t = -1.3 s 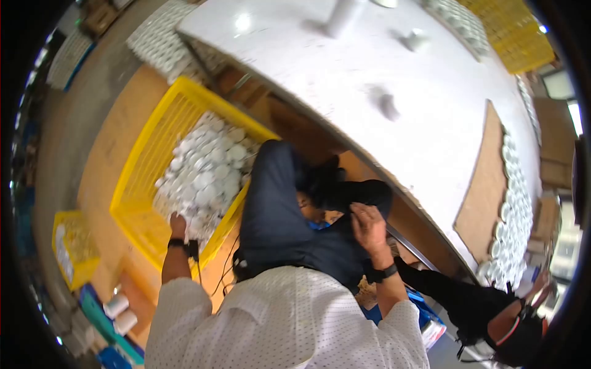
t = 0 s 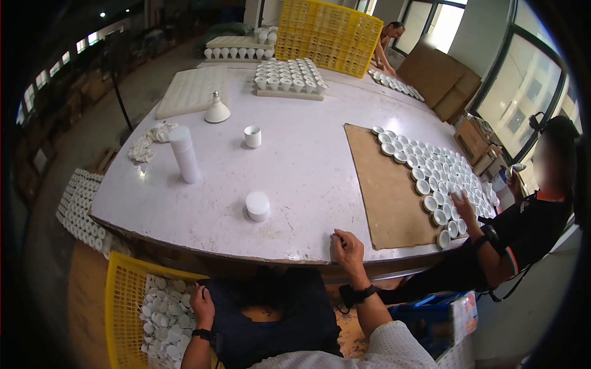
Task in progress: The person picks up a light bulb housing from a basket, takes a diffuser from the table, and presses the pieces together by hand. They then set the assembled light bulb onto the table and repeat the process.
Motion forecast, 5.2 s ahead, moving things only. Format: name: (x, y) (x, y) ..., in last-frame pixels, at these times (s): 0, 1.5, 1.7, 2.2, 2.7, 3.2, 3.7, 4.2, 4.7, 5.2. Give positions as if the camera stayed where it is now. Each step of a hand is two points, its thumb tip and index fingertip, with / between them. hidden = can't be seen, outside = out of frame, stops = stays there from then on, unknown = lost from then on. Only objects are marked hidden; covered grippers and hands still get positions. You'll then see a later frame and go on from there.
white round lamp housing with wire: hidden (282, 295) (263, 301) (249, 315) (257, 312) (251, 302) (259, 281) (260, 284) (262, 288) (174, 311)
white round lamp housing with wire: hidden hidden hidden hidden hidden hidden hidden hidden (388, 230) (377, 207)
white diffuser disc: (257, 201) (257, 201) (257, 201) (259, 199) (261, 201) (282, 209) (270, 276) (259, 284) (261, 289) (174, 310)
left hand: (205, 291)/(202, 286) (283, 307)/(274, 275) (267, 316)/(256, 285) (256, 328)/(243, 303) (262, 327)/(254, 303) (258, 316)/(247, 292) (269, 295)/(259, 268) (260, 287)/(255, 269) (259, 290)/(255, 273) (172, 312)/(166, 304)
right hand: (337, 238)/(337, 232) (289, 306)/(271, 277) (283, 305)/(260, 272) (259, 197)/(264, 189) (267, 198)/(270, 195) (291, 210)/(291, 203) (289, 278)/(277, 272) (280, 294)/(263, 287) (275, 301)/(264, 292) (368, 212)/(383, 198)

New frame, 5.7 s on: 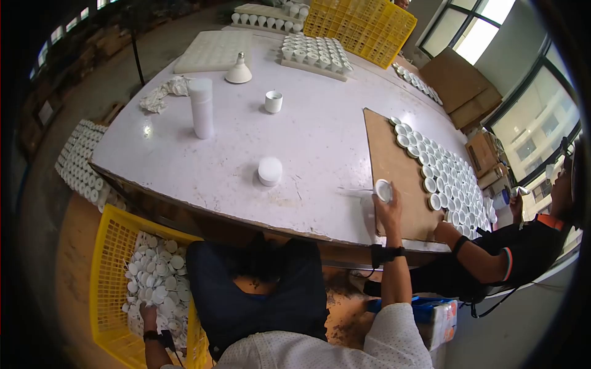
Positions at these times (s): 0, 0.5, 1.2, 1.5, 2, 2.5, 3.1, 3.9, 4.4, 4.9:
white round lamp housing with wire: (383, 190) (240, 273) (227, 281) (231, 281) (246, 257) (259, 256) (255, 259) (227, 257) hidden hidden
white round lamp housing with wire: hidden hidden hidden hidden hidden hidden hidden (403, 208) (391, 193) (291, 244)
white diffuser disc: (270, 167) (270, 167) (270, 168) (284, 173) (294, 205) (275, 249) (260, 254) (222, 255) hidden hidden
left hand: (148, 305)/(145, 301) (253, 285)/(249, 250) (242, 295)/(239, 270) (246, 294)/(242, 269) (258, 271)/(251, 239) (270, 262)/(265, 237) (259, 255)/(259, 239) (220, 248)/(220, 239) (145, 296)/(140, 289) (223, 277)/(221, 250)
right hand: (376, 195)/(394, 185) (258, 287)/(237, 251) (278, 166)/(284, 179) (294, 169)/(291, 176) (300, 208)/(298, 208) (290, 255)/(283, 246) (275, 267)/(264, 256) (282, 265)/(276, 252) (384, 195)/(403, 186) (303, 256)/(293, 224)

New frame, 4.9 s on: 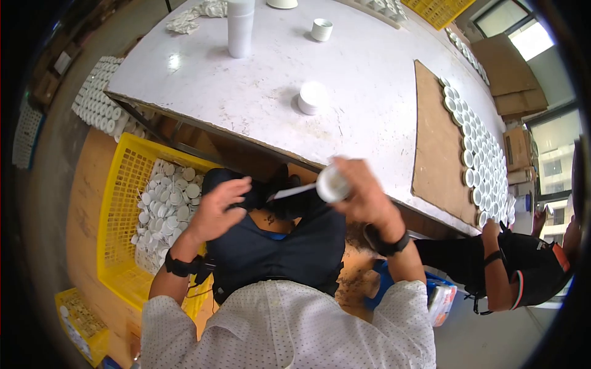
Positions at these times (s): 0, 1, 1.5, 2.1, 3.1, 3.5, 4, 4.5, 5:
white round lamp housing with wire: (334, 184) (245, 227) (270, 210) (298, 191) (290, 198) (229, 191) hidden hidden hidden
white round lamp housing with wire: hidden hidden hidden hidden hidden (447, 161) (436, 145) (371, 157) (254, 204)
white diffuser disc: (314, 93) (323, 93) (341, 121) (306, 187) (290, 193) (222, 189) hidden hidden hidden
left hand: (242, 213)/(245, 181) (259, 248)/(260, 211) (277, 229)/(277, 194) (302, 206)/(294, 170) (291, 200)/(285, 176) (215, 180)/(216, 176) (152, 243)/(149, 237) (231, 199)/(232, 180) (264, 224)/(261, 187)
right hand: (336, 200)/(335, 161) (328, 93)/(332, 92) (346, 127)/(345, 126) (314, 181)/(310, 178) (296, 187)/(300, 189) (329, 183)/(329, 178) (427, 144)/(445, 144) (364, 174)/(380, 141) (303, 139)/(313, 117)

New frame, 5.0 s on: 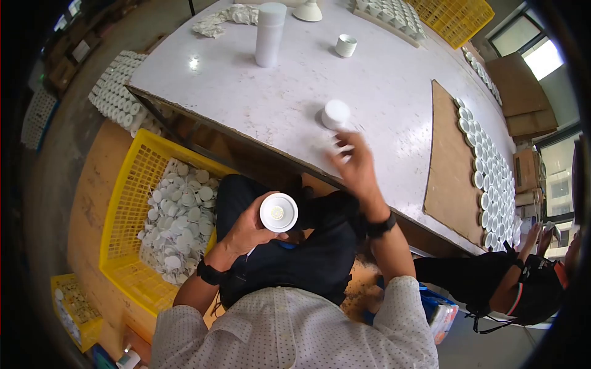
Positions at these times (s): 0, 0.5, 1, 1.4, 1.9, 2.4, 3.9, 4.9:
white round lamp housing with wire: (279, 212) (269, 225) (287, 218) (307, 203) (307, 207) (305, 208) hidden hidden
white diffuser disc: (337, 111) (342, 111) (358, 134) (320, 199) (303, 202) (303, 203) hidden hidden
left hand: (282, 232)/(281, 196) (271, 245)/(273, 211) (284, 235)/(286, 202) (309, 215)/(306, 184) (305, 208)/(303, 187) (299, 198)/(303, 187) (192, 199)/(193, 201) (239, 196)/(231, 180)
right hand: (326, 153)/(337, 132) (350, 110)/(354, 111) (366, 138)/(363, 138) (334, 205)/(330, 197) (323, 218)/(313, 203) (316, 219)/(310, 205) (395, 183)/(397, 174) (394, 184)/(398, 176)

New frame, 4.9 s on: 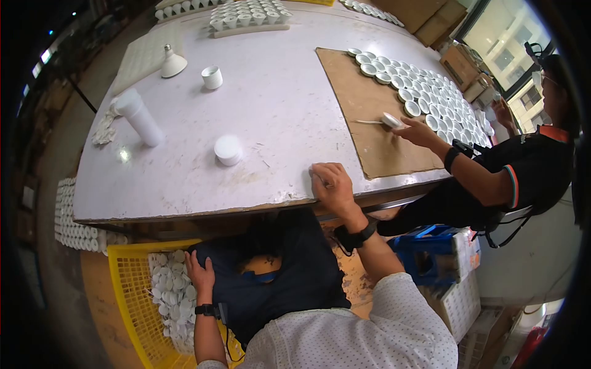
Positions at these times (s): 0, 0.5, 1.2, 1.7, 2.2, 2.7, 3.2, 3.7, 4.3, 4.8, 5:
white round lamp housing with wire: (392, 121) (380, 114) (350, 126) (252, 235) (224, 251) (222, 262) (225, 254) (227, 254) (230, 254) (231, 255) (226, 256)
white diffuser disc: (228, 146) (228, 146) (228, 146) (228, 146) (228, 146) (241, 137) (264, 177) (251, 237) (241, 242) (241, 244) (237, 245)
left hand: (207, 260)/(193, 251) (207, 261)/(193, 252) (241, 255)/(238, 247) (275, 242)/(251, 207) (254, 256)/(227, 231) (252, 268)/(226, 243) (252, 258)/(226, 231) (256, 253)/(233, 225) (241, 248)/(235, 231) (240, 248)/(233, 233) (240, 247)/(230, 232)
right hand: (317, 176)/(315, 168) (372, 119)/(387, 112) (348, 138)/(360, 118) (277, 232)/(270, 193) (246, 149)/(256, 139) (246, 133)/(250, 132) (266, 177)/(263, 166) (271, 238)/(256, 236) (267, 251)/(244, 246) (261, 254)/(243, 247) (260, 256)/(243, 248)

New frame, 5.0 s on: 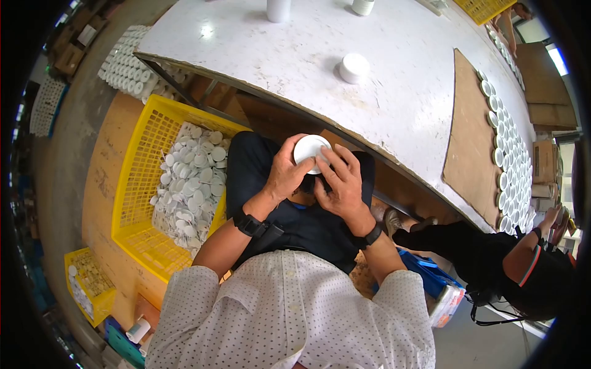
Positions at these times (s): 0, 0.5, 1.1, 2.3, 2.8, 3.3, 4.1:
white round lamp housing with wire: (312, 154) (195, 167) hidden hidden hidden hidden hidden
white diffuser disc: (312, 153) (195, 166) hidden hidden hidden hidden hidden
left hand: (312, 158)/(308, 138) (188, 162)/(187, 160) (197, 166)/(201, 169) (261, 147)/(245, 132) (267, 153)/(245, 130) (296, 167)/(281, 137) (318, 178)/(318, 149)
right hand: (324, 178)/(319, 159) (389, 148)/(390, 136) (391, 138)/(394, 129) (391, 139)/(393, 131) (391, 138)/(392, 131) (391, 140)/(392, 132) (404, 142)/(410, 132)

